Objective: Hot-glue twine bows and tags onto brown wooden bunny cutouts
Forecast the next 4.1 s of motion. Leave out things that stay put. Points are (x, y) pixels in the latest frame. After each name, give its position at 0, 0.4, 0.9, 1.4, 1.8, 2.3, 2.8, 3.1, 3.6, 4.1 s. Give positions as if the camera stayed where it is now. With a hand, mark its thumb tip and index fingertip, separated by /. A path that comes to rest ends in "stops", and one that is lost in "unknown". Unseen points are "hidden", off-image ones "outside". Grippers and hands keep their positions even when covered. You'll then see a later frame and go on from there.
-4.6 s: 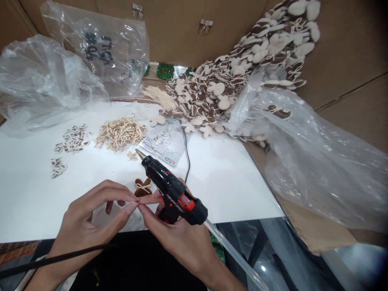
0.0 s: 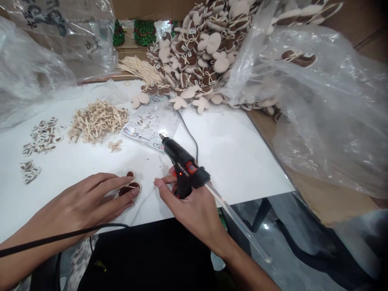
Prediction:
black and red hot glue gun: (184, 162) (183, 162) (170, 171) (152, 183) (171, 175) (179, 167) (186, 162) (192, 161) (193, 158) (190, 158)
small white tag: (155, 181) (155, 182) (143, 190) (136, 191) (133, 194) (130, 193) hidden hidden hidden hidden
left hand: (109, 204)/(136, 194) (119, 199)/(139, 192) (111, 204)/(132, 196) (102, 196)/(135, 193) (125, 200)/(128, 175) (123, 193)/(122, 174) outside outside outside outside
right hand: (158, 178)/(166, 178) (160, 177)/(164, 176) (150, 189)/(155, 183) (151, 198)/(148, 185) (153, 188)/(157, 186) (163, 180)/(155, 179) (161, 173)/(168, 168) (164, 170)/(173, 166) (165, 173)/(168, 168) (165, 174)/(165, 170)

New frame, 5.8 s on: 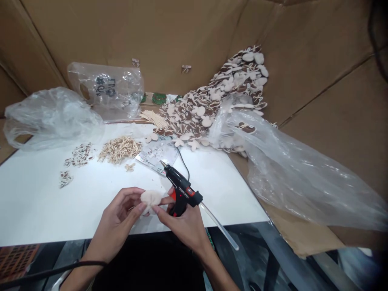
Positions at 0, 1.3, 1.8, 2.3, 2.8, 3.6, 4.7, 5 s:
black and red hot glue gun: (182, 188) (185, 189) (193, 183) (186, 193) (174, 199) (175, 200) (177, 200) (178, 198)
brown bunny cutout: (150, 200) (151, 202) (146, 207) stops
left hand: (145, 201)/(143, 195) (149, 207)/(146, 197) (135, 216)/(146, 206) (145, 208)/(145, 198) stops
right hand: (153, 207)/(158, 203) (157, 207)/(161, 200) (165, 192)/(171, 192) (188, 188)/(196, 225) (173, 195)/(191, 227) (170, 197)/(187, 225) (172, 199)/(179, 223) (174, 197)/(190, 225)

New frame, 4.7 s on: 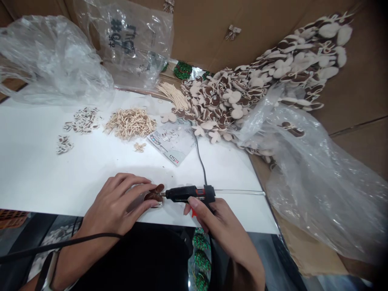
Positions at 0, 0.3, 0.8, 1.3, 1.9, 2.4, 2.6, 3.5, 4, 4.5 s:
black and red hot glue gun: (190, 195) (192, 194) (203, 180) (208, 182) (205, 182) (205, 182) (205, 183) (203, 182) (202, 182) (202, 177)
loose twine bows: (140, 147) (140, 147) (140, 147) (140, 147) (140, 146) hidden hidden (130, 156) stops
left hand: (154, 197)/(157, 186) (153, 197)/(157, 187) (150, 192)/(152, 182) (125, 159)/(126, 157) (131, 146)/(132, 147) (118, 140)/(118, 138) (109, 141)/(109, 138) (104, 128)/(106, 122) (103, 130)/(102, 126) (142, 166)/(144, 160)
right hand: (186, 194)/(186, 217) (190, 193)/(198, 224) (205, 181)/(200, 211) (209, 181)/(200, 207) (204, 181)/(200, 207) (207, 182)/(198, 205) (206, 183)/(194, 202) (203, 182)/(193, 203) (201, 182)/(190, 200) (171, 182)/(175, 186)

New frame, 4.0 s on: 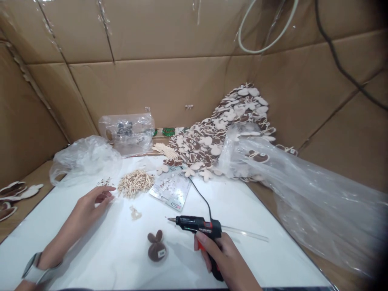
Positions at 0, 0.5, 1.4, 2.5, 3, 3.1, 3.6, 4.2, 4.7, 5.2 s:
black and red hot glue gun: (199, 226) (195, 220) (185, 215) (184, 218) (183, 217) (183, 217) (190, 219) (189, 218) stops
cream twine bow: hidden (143, 222) (154, 243) (156, 244) (157, 242) stops
left hand: (115, 195)/(114, 191) (141, 220)/(145, 214) (147, 236)/(153, 228) (146, 239)/(154, 229) (147, 238)/(155, 230) (147, 239)/(156, 231) (152, 251)/(157, 237) (153, 255)/(158, 239) stops
right hand: (194, 226)/(197, 252) (167, 231)/(177, 237) (157, 236)/(160, 238) (161, 236)/(163, 239) (163, 236)/(163, 237) (163, 237)/(163, 238) (169, 239)/(173, 234) stops

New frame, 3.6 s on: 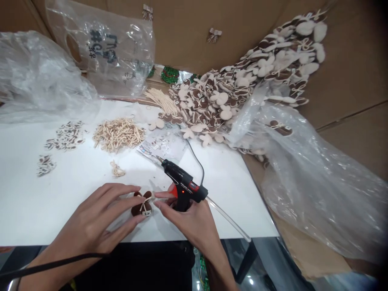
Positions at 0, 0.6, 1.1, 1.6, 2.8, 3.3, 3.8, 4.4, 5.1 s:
black and red hot glue gun: (184, 182) (182, 181) (182, 180) (183, 179) (170, 186) stops
left hand: (138, 213)/(145, 200) (138, 213)/(145, 198) (139, 214)/(146, 199) (138, 218)/(148, 199) (137, 208)/(143, 207) (137, 211)/(138, 207) (135, 210)/(134, 204) (135, 210)/(133, 206) (138, 219)/(147, 203)
right hand: (157, 199)/(161, 194) (158, 200)/(161, 194) (156, 200)/(159, 195) (159, 198)/(161, 195) (153, 211)/(151, 209) (155, 209)/(154, 208) (154, 211)/(153, 214) (152, 211)/(152, 211) (149, 210)/(150, 207)

